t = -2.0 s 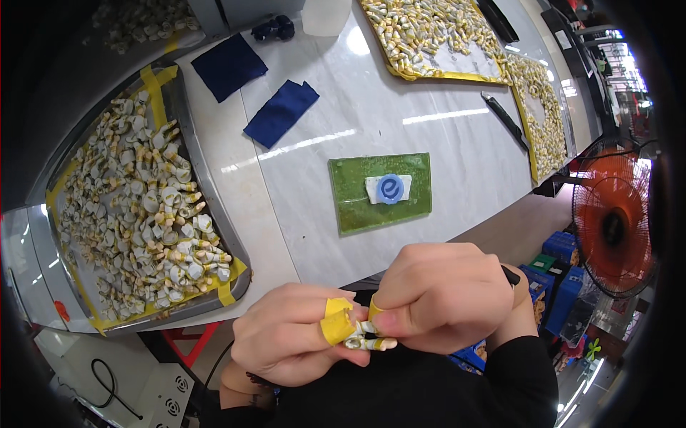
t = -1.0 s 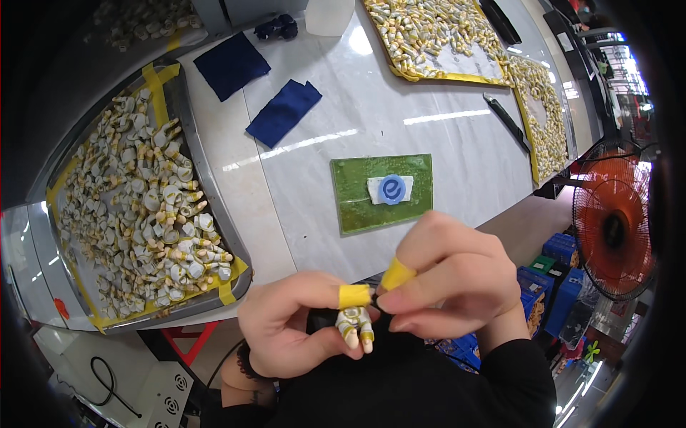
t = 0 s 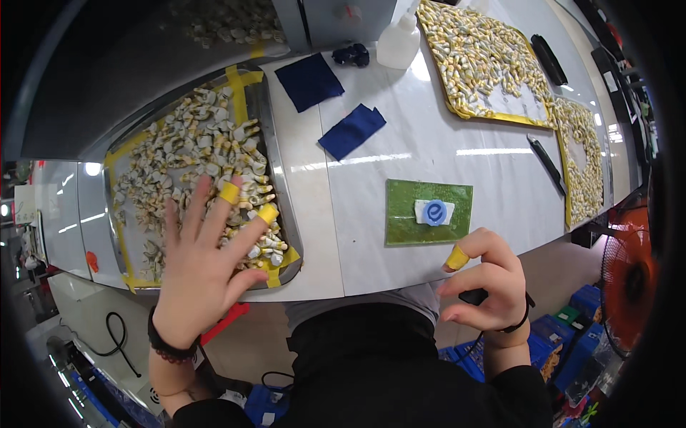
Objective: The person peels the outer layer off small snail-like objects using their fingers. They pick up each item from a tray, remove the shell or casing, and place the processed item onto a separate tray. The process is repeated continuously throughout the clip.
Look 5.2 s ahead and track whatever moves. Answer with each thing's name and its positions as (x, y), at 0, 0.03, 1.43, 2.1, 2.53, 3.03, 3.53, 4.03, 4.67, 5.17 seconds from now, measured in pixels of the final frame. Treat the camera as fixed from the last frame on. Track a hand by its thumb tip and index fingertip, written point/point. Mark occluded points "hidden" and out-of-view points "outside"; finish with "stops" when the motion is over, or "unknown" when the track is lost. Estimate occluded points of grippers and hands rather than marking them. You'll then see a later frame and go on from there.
left hand: (252, 272)/(255, 218) (247, 271)/(249, 217) (220, 214)/(193, 158) (249, 248)/(227, 176) (221, 218)/(195, 154) (236, 230)/(209, 148) (153, 173)/(134, 143) (127, 200)/(117, 179) (131, 223)/(127, 204) (144, 223)/(131, 194)
right hand: (436, 316)/(444, 290) (437, 316)/(445, 290) (438, 314)/(447, 303) (443, 312)/(453, 300) (429, 310)/(438, 300) (428, 302)/(435, 295) (436, 287)/(441, 281) stops

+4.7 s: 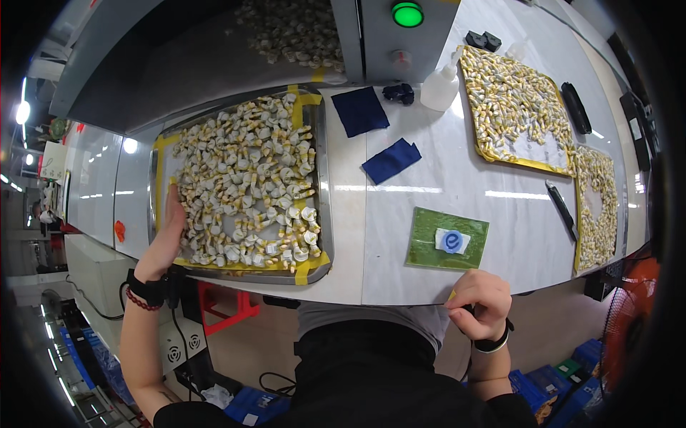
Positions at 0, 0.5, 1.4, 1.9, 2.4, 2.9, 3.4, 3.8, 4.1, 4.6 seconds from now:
left hand: (176, 203)/(172, 185) (190, 205)/(179, 178) (222, 166)/(201, 129) (252, 176)/(242, 126) (281, 175)/(277, 131) (281, 134)/(274, 92) (305, 168)/(308, 122) (201, 134)/(200, 103) (226, 160)/(220, 125) (172, 220)/(169, 225)
right hand: (447, 310)/(452, 304) (448, 308)/(453, 302) (449, 303)/(454, 300) (448, 299)/(452, 296) (446, 297)/(450, 296) (446, 297)/(450, 293) (446, 297)/(450, 293) (443, 298)/(447, 295) stops

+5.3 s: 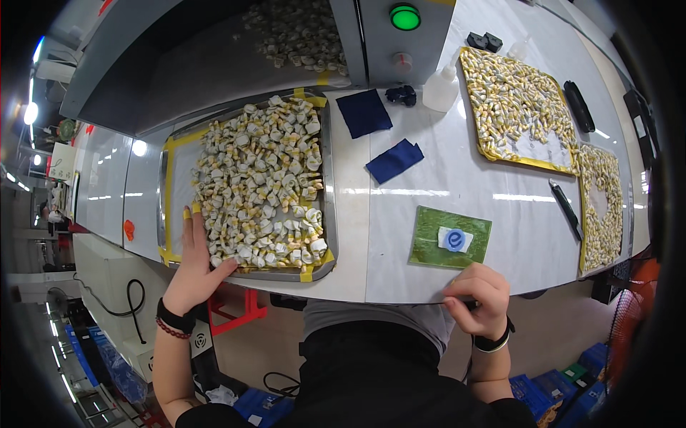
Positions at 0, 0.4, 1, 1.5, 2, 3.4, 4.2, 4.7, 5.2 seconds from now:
square dark blue cloth: (364, 113) (364, 113) (364, 113) (364, 113) (364, 113) (364, 113) (364, 113) (364, 113) (377, 124)
left hand: (235, 267)/(194, 213) (251, 262)/(210, 202) (213, 145)/(187, 93) (270, 17)/(261, 4) (287, 47)/(302, 29) (314, 44)/(300, 31) (346, 119)/(347, 101) (353, 118)/(357, 99) (357, 121)/(355, 104)
right hand: (445, 296)/(449, 294) (447, 295)/(450, 292) (444, 295)/(448, 293) (435, 308)/(447, 303) (436, 305)/(447, 303) (436, 293)/(444, 297) stops

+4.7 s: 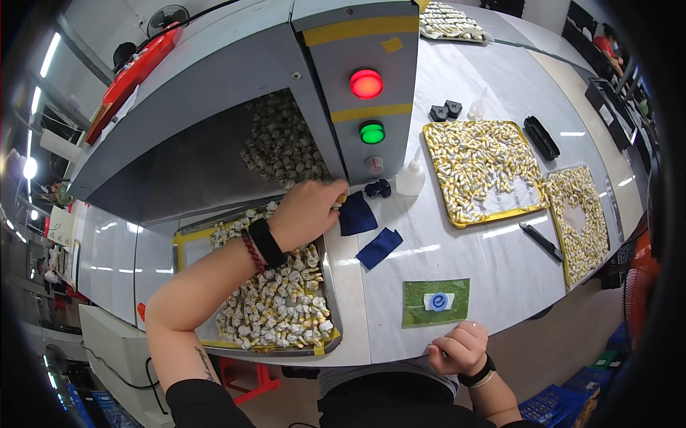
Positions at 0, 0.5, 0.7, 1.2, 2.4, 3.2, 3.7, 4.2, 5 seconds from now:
left hand: (338, 213)/(340, 195) (342, 215)/(338, 200) (336, 205)/(333, 189) (294, 170)/(291, 160) (300, 152)/(300, 138) (282, 147)/(291, 126) (251, 93)/(249, 81) (243, 102)/(239, 90) (265, 144)/(262, 135)

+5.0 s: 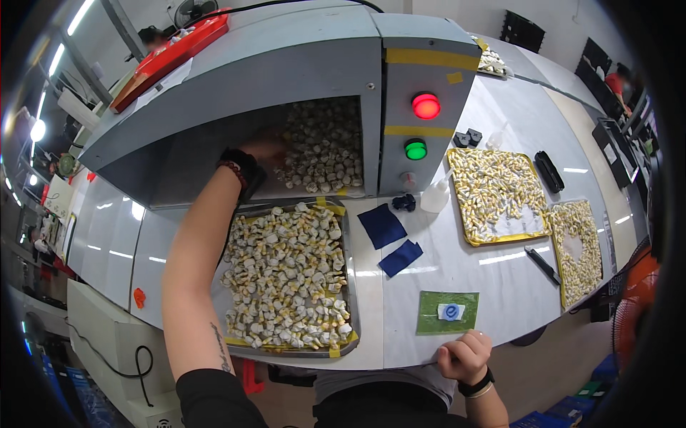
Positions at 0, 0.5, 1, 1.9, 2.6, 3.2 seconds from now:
left hand: (292, 146)/(289, 137) (294, 114)/(289, 109) (283, 89)/(271, 80) (264, 139)/(260, 140) (290, 190)/(278, 146) (304, 225)/(289, 229)
right hand: (443, 345)/(448, 350) (443, 347)/(448, 351) (442, 347)/(446, 353) (442, 349)/(447, 351) (441, 347)/(447, 351) (461, 358)/(468, 360)

